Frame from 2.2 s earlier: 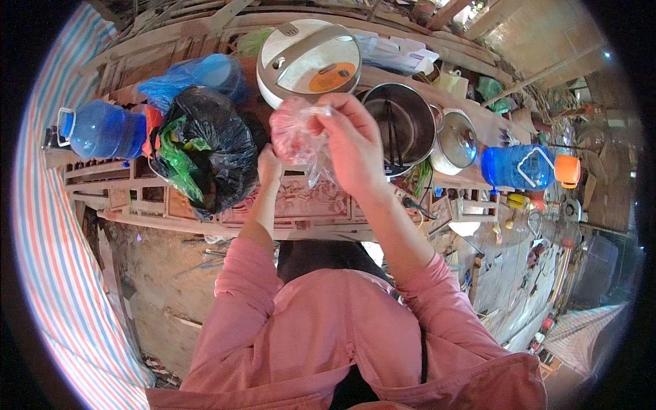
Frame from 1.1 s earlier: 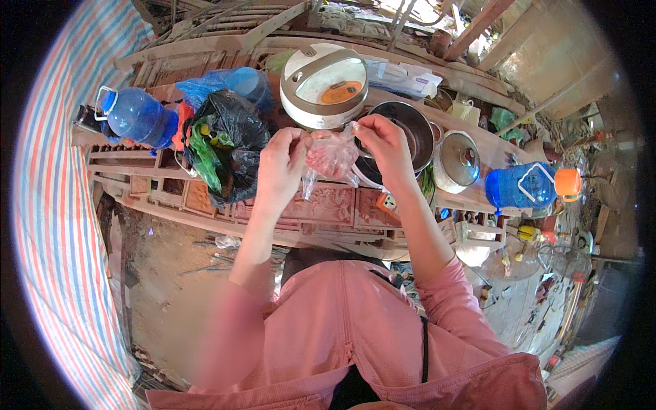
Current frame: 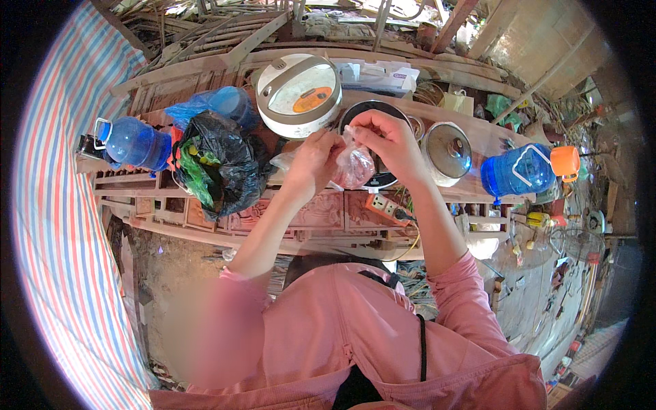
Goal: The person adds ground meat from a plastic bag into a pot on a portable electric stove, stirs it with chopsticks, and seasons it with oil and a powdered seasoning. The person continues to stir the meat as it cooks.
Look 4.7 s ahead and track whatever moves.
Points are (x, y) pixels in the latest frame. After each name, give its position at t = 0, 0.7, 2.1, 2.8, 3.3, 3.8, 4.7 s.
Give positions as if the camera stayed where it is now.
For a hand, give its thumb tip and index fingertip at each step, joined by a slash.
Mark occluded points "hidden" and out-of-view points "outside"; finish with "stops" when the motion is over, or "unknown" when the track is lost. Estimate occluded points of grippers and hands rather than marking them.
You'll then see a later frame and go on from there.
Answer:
clear plastic meat bag: (353, 164) (337, 169) (332, 144) (390, 129) (375, 134) (378, 117) (387, 116)
ground meat: (353, 169) (336, 174) (325, 155) (381, 147) (371, 146) (373, 133) (377, 136)
pair of black chopsticks: hidden hidden (466, 137) (434, 123) (411, 114) (419, 94) (436, 94)
left hand: (337, 154)/(338, 145) (334, 152)/(331, 150) (314, 132)/(315, 132) (388, 109)/(387, 114) (366, 108)/(364, 112) (372, 102)/(366, 108) (367, 123)/(363, 119)
right hand: (354, 131)/(352, 128) (350, 155)/(351, 147) (442, 126)/(442, 126) (384, 148)/(391, 139) (386, 120)/(391, 118) (393, 99)/(398, 104) (406, 96)/(409, 101)

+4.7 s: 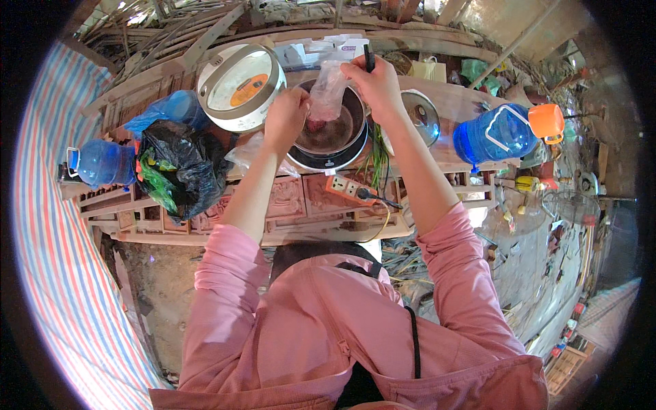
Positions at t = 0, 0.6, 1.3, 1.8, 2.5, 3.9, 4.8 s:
clear plastic meat bag: (327, 92) (328, 98) (319, 99) (312, 114) (311, 156) (247, 155) (247, 152)
pair of black chopsticks: (368, 58) (382, 74) (370, 69) (326, 101) (356, 176) (278, 181) (336, 204)
left hand: (308, 103)/(305, 100) (304, 88)/(306, 86) (294, 96)/(289, 95) (311, 102)/(313, 99) (256, 185)/(248, 186) (207, 155)/(210, 153) (247, 179)/(245, 169)
right hand: (342, 68)/(348, 72) (360, 77)/(368, 82) (352, 76)/(359, 80) (323, 108)/(323, 92) (330, 162)/(332, 155) (279, 185)/(271, 163) (332, 172)/(337, 178)

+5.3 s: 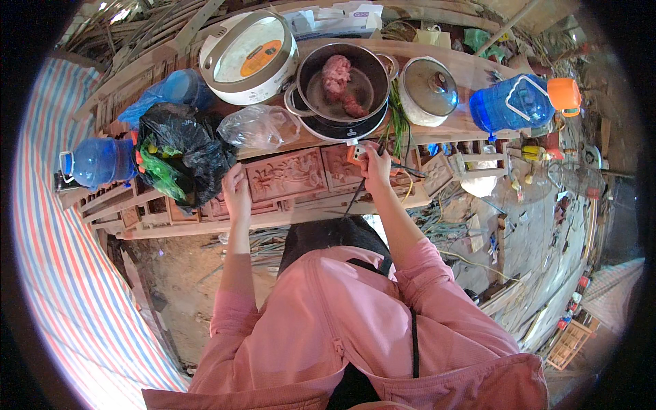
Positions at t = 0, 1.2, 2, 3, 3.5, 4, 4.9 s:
pair of black chopsticks: (367, 176) (397, 196) (380, 249) (338, 175) (421, 123) (380, 106) (373, 82)
left hand: (243, 178)/(238, 164) (253, 187)/(255, 193) (274, 144)/(271, 162) (243, 167)/(248, 181) (274, 117)/(276, 121) (292, 106)/(294, 116) (293, 108)/(296, 117)
right hand: (367, 144)/(367, 145) (445, 180)/(433, 174) (412, 262)/(407, 250) (351, 136)/(344, 141) (449, 115)/(427, 121) (371, 102)/(371, 98) (363, 84)/(361, 74)

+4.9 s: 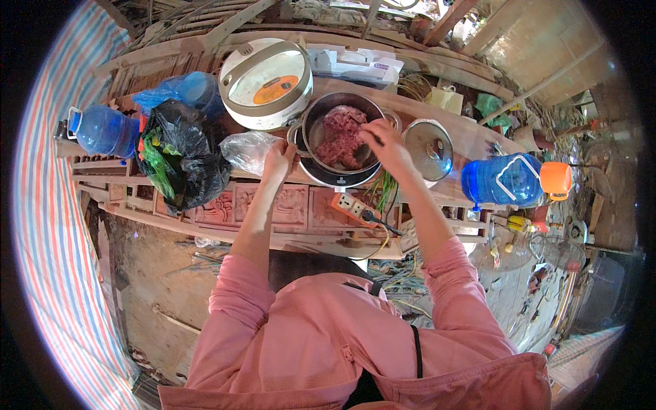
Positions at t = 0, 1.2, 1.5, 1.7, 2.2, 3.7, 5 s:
pair of black chopsticks: (373, 138) (360, 163) (375, 150) (355, 161) (392, 143) (388, 143) (373, 141)
right hand: (364, 138)/(364, 128) (359, 162)/(354, 157) (367, 152)/(366, 145) (369, 158)/(365, 152) (382, 142)/(379, 138) (383, 139)/(380, 134) (369, 145)/(368, 140)

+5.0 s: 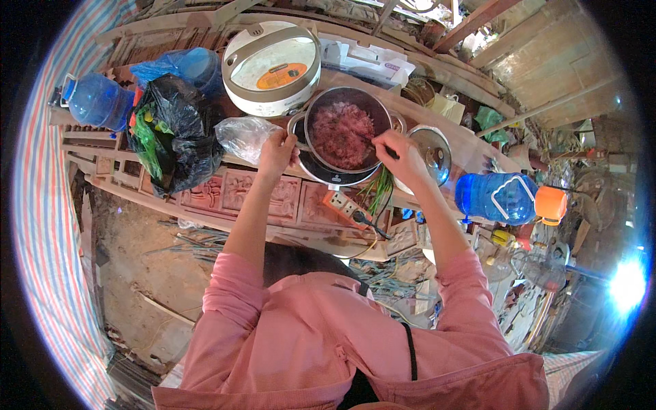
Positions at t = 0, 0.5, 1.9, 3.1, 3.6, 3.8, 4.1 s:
pair of black chopsticks: (375, 142) (360, 120) (353, 149) (388, 116) (379, 157) (390, 141) (375, 156)
right hand: (371, 146)/(371, 141) (365, 124)/(361, 119) (357, 153)/(355, 148) (387, 121)/(386, 119) (381, 151)/(380, 149) (395, 147)/(392, 145) (387, 152)/(384, 149)

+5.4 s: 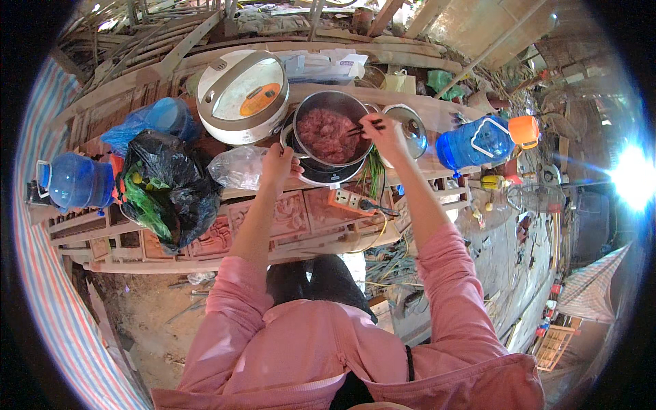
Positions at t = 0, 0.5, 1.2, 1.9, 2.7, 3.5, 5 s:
pair of black chopsticks: (366, 128) (368, 131) (360, 128) (352, 145) (353, 147) (348, 156) (348, 156)
left hand: (289, 148)/(289, 152) (287, 148)/(288, 152) (284, 148)/(287, 153) (283, 150)/(286, 154) (282, 148)/(285, 151) (277, 220)/(276, 223) (392, 214)/(384, 226)
right hand: (362, 122)/(362, 124) (366, 131)/(364, 126) (354, 127)/(352, 120) (352, 145)/(346, 140) (357, 144)/(354, 139) (330, 191)/(332, 189) (525, 134)/(528, 134)

